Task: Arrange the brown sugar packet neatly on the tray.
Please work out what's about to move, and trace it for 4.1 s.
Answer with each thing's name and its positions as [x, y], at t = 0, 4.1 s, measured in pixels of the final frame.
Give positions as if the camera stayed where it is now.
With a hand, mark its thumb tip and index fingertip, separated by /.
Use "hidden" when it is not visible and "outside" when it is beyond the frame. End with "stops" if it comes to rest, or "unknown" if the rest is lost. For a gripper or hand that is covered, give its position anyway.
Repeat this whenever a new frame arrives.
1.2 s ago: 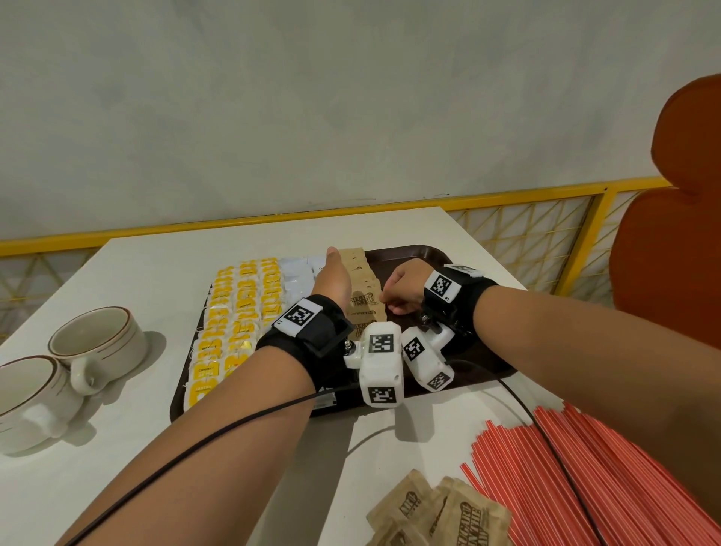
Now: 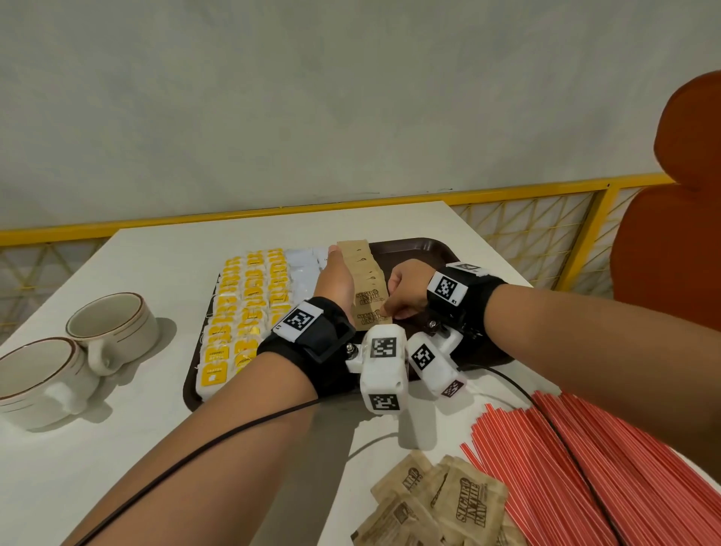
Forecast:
right hand: [383, 316]/[391, 300] [392, 287]/[383, 280]

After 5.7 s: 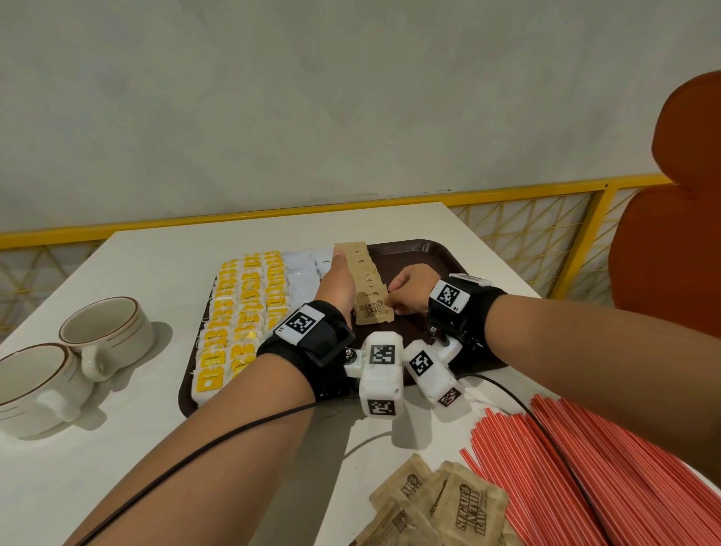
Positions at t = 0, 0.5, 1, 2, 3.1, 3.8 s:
bunch of brown sugar packets: [439, 507] [439, 507] [411, 455] [365, 403] [382, 377] [373, 338]
left hand: [341, 248]/[355, 268] [378, 315]/[391, 323] outside/[403, 461] [352, 450]/[351, 439] [299, 430]/[293, 410] [313, 415]/[342, 420]
right hand: [388, 305]/[389, 297] [407, 400]/[401, 381] outside/[413, 468] [348, 459]/[341, 425] [368, 446]/[358, 420] [359, 407]/[340, 384]

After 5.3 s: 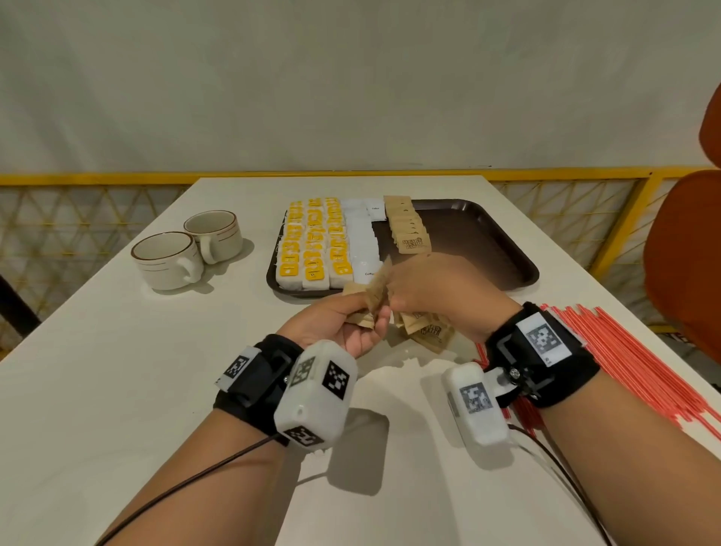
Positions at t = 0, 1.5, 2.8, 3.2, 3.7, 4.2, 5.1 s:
bunch of brown sugar packets: [389, 302] [403, 294] [378, 301] [398, 285] [397, 296] [348, 288] [383, 295]
left hand: [378, 299]/[390, 296] [386, 296]/[388, 286] [376, 298]/[392, 284] [352, 262]/[378, 270] [379, 285]/[384, 270] [346, 268]/[359, 262] [378, 279]/[376, 269]
right hand: [391, 308]/[389, 280] [401, 305]/[392, 283] [403, 303]/[394, 288] [402, 287]/[391, 272] [393, 297]/[395, 279] [411, 275]/[408, 253] [393, 289]/[391, 278]

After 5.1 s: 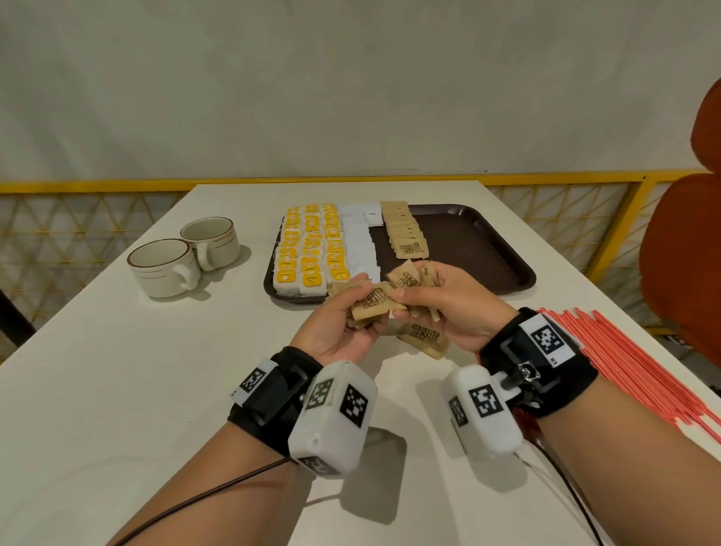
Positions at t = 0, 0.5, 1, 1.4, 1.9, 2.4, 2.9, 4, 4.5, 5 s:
bunch of brown sugar packets: [381, 301] [363, 305] [370, 307] [362, 303] [365, 306] [364, 302] [364, 297] [356, 292] [356, 308] [354, 304]
left hand: [375, 284]/[373, 274] [364, 275]/[370, 277] [385, 296]/[394, 294] [358, 267]/[371, 278] [366, 273]/[377, 282] [354, 266]/[378, 274] [334, 255]/[381, 263] [359, 260]/[373, 255] [350, 255]/[376, 257] [375, 269]/[367, 256]
right hand: [390, 294]/[388, 283] [410, 273]/[401, 256] [396, 291]/[392, 274] [417, 272]/[403, 253] [408, 283]/[431, 264] [403, 277]/[399, 260] [363, 334]/[345, 255] [331, 315]/[330, 285] [361, 335]/[350, 297] [366, 324]/[335, 271]

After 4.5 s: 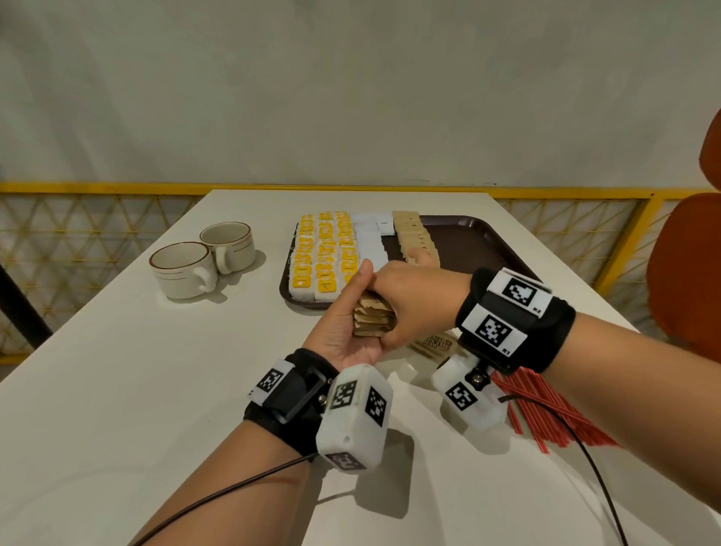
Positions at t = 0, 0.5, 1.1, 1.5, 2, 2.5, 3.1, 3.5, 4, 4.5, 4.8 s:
bunch of brown sugar packets: [373, 315] [372, 311] [382, 317] [382, 314] [367, 316] [390, 271] [404, 253] [408, 257] [412, 262] stops
small stack of brown sugar packets: hidden hidden hidden [394, 304] [450, 237] [434, 254] [436, 262] [435, 266] stops
left hand: [371, 263]/[393, 266] [396, 278]/[384, 264] [391, 282]/[409, 286] [381, 267]/[407, 287] [384, 292]/[388, 279] [402, 264]/[404, 251] [410, 249]/[423, 238] [415, 257]/[425, 243] [414, 256]/[420, 239] [416, 265]/[421, 247] [415, 263]/[423, 244]
right hand: [377, 342]/[367, 304] [384, 331]/[354, 278] [392, 322]/[374, 291] [391, 320]/[385, 305] [444, 251]/[439, 238] [433, 261]/[432, 252] [444, 271]/[446, 255] [449, 269]/[453, 255] [441, 266]/[447, 257] [449, 279]/[445, 264] [441, 274]/[444, 259]

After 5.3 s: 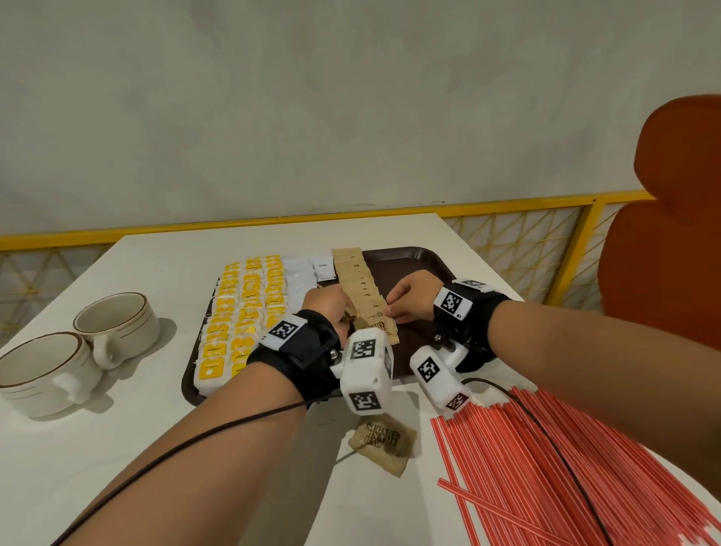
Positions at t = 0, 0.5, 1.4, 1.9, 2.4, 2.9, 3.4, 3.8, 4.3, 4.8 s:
bunch of brown sugar packets: [345, 316] [341, 302] [346, 315] [349, 323] [347, 321] [348, 315] [349, 308] [350, 323] [368, 307] [381, 328]
small stack of brown sugar packets: [377, 323] [374, 325] [372, 331] [369, 327] [369, 328] [371, 326] [370, 339] [370, 339] [370, 339] hidden
left hand: [350, 300]/[349, 290] [336, 301]/[349, 284] [336, 321]/[339, 294] [346, 324]/[352, 298] [340, 317]/[343, 291] [341, 304]/[349, 281] [349, 296]/[359, 281] [336, 301]/[349, 285] [332, 283]/[340, 281] [352, 307]/[357, 310]
right hand: [386, 314]/[390, 306] [383, 311]/[392, 308] [383, 338]/[393, 316] [378, 342]/[377, 312] [379, 336]/[382, 313] [379, 315]/[371, 297] [363, 292]/[358, 290] [339, 312]/[343, 310] [369, 310]/[372, 296] [383, 328]/[385, 322]

